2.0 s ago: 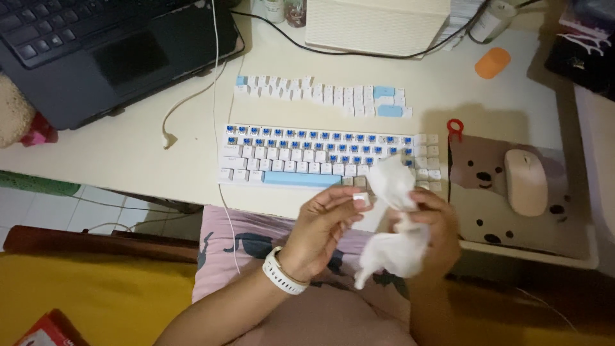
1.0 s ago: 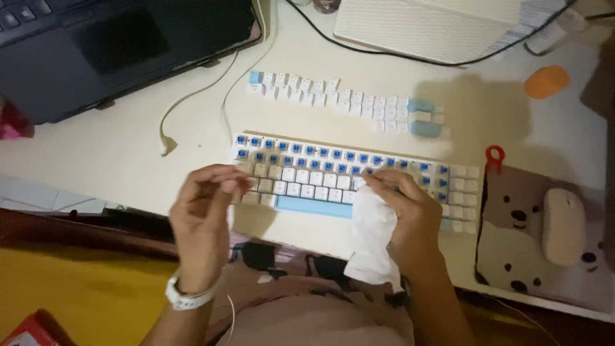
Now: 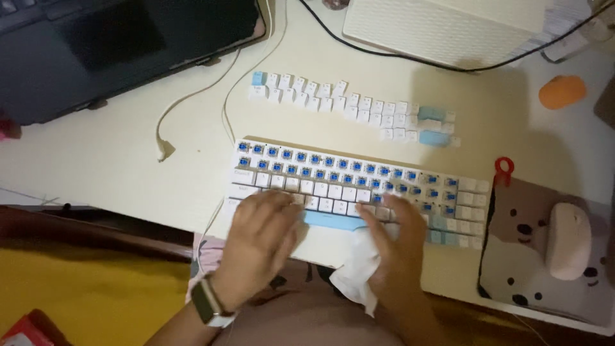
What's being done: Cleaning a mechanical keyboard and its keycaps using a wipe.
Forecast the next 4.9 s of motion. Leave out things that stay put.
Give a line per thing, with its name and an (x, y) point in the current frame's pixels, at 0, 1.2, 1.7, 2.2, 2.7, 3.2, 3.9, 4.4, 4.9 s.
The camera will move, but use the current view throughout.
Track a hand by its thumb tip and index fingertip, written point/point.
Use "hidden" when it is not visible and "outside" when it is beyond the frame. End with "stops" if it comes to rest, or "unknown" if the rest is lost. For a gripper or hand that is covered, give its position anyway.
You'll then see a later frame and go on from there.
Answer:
white wet wipe: (357, 269) (410, 282) (414, 310) (460, 285) outside outside (405, 326) (392, 322) (409, 320)
white keycap: (386, 134) hidden hidden (422, 237) (411, 344) hidden hidden (403, 331) (407, 315)
left hand: (296, 226)/(298, 203) (382, 154)/(385, 146) (384, 144)/(383, 140) (416, 243)/(427, 209) (399, 342)/(408, 271) (382, 329)/(428, 307) (398, 345)/(414, 330) (397, 337)/(408, 318) (400, 321)/(400, 276)
right hand: (386, 243)/(363, 206) (411, 300)/(433, 276) (446, 313)/(451, 299) (478, 288)/(489, 271) outside/(411, 315) (408, 305)/(403, 305) (423, 299)/(413, 256) (429, 331)/(424, 320) (422, 305)/(430, 286)

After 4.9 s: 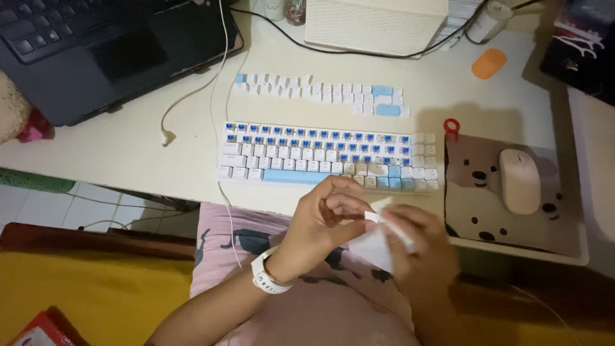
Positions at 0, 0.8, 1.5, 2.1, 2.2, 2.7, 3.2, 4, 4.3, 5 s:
white wet wipe: (382, 240) (357, 209) (361, 207) (376, 216) (376, 213) (390, 224) (372, 247) (372, 203) hidden hidden
white keycap: (371, 217) (353, 195) (353, 195) (360, 199) (359, 198) (360, 207) (369, 227) (354, 182) (345, 150) (344, 149)
left hand: (369, 230)/(364, 192) (344, 203)/(342, 184) (346, 204)/(351, 189) (347, 204)/(356, 188) (348, 203)/(356, 187) (353, 213)/(355, 183) (360, 226)/(361, 192) (326, 197)/(330, 168) (242, 156)/(237, 137) (237, 152)/(236, 138)
right hand: (392, 227)/(396, 209) (362, 209)/(357, 187) (362, 208)/(356, 185) (379, 210)/(373, 191) (376, 209)/(373, 190) (395, 221)/(393, 204) (386, 233)/(387, 221) (352, 190)/(360, 174) (345, 155)/(347, 147) (341, 163)/(343, 150)

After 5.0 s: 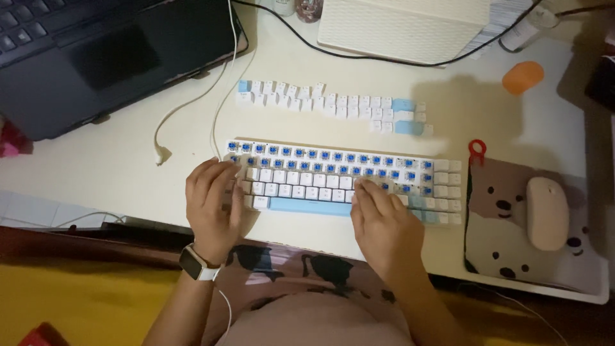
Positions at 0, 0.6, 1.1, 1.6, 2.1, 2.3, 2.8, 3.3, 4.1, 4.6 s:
white wet wipe: hidden (357, 269) (381, 263) (403, 258) (429, 272) (431, 269) (435, 297) (427, 311) (563, 209) (563, 209)
white keycap: (376, 126) (376, 126) (376, 126) (376, 126) (389, 161) (396, 180) (424, 251) (416, 291) (422, 263) (419, 256)
left hand: (238, 183)/(236, 167) (294, 228)/(294, 197) (316, 225)/(316, 194) (373, 183)/(360, 167) (386, 126)/(383, 124) (378, 135)/(379, 131) (408, 256)/(424, 208) (392, 261)/(411, 219) (366, 240)/(369, 205) (354, 232)/(357, 211)
right hand: (356, 200)/(359, 184) (363, 215)/(355, 192) (348, 217)/(341, 197) (388, 223)/(390, 203) (419, 228)/(421, 210) (415, 232)/(421, 213) (416, 245)/(430, 235) (407, 249)/(407, 236) outside outside

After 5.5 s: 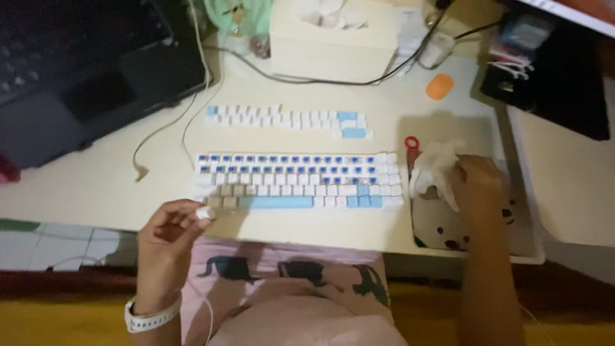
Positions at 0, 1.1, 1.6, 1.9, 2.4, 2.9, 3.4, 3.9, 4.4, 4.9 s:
red and white wipes packet: outside outside outside outside outside (44, 335) (96, 324) (97, 318) (100, 313) (123, 309)
fresh white wet wipe: hidden hidden hidden hidden hidden hidden hidden hidden (156, 281) (159, 250)
white keycap: (204, 212) (165, 158) (153, 177) stops
left hand: (209, 222)/(203, 206) (174, 167)/(167, 159) (89, 248)/(45, 247) outside outside/(34, 337) (122, 327)/(62, 293) (125, 304)/(92, 283) (129, 308)/(57, 285) (156, 306)/(94, 266) (146, 289)/(124, 272)

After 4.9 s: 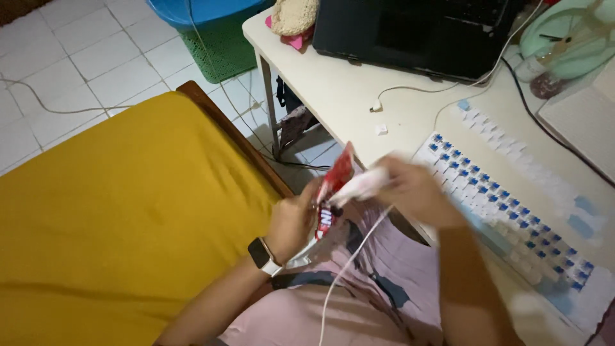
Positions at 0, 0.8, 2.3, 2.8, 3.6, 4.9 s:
red and white wipes packet: (325, 207) (335, 182) (371, 200) stops
fresh white wet wipe: (361, 185) (398, 213) (522, 279) (522, 273) outside hidden
left hand: (315, 201)/(314, 177) (323, 205)/(316, 174) (543, 266)/(550, 240) (518, 235)/(521, 238) (526, 319)/(540, 300) (581, 233)/(591, 227)
right hand: (382, 187)/(382, 175) (371, 214)/(376, 188) (512, 277)/(514, 270) (546, 293)/(529, 286) outside/(552, 329) unknown

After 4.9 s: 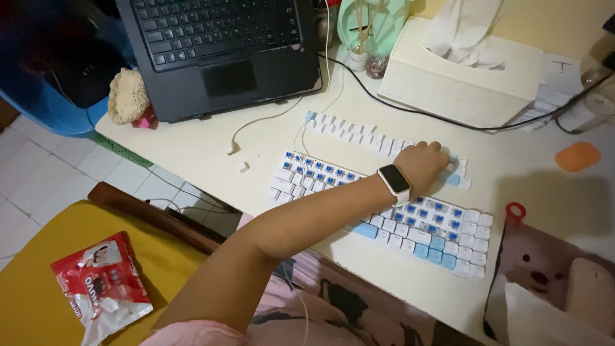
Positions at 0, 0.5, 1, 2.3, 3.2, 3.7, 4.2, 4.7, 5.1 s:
fresh white wet wipe: hidden hidden hidden (414, 252) (404, 254) (375, 261) (379, 255) (376, 250) (362, 277)
white keycap: hidden hidden (435, 250) (409, 243) (359, 271) (350, 263) (355, 259) (360, 256) (364, 253)
left hand: (435, 177)/(441, 168) (433, 175)/(438, 168) (434, 265)/(448, 218) (401, 256)/(405, 231) (350, 265)/(353, 271) (346, 262)/(355, 255) (345, 252)/(341, 250) (345, 251)/(344, 248) (354, 255)/(354, 251)

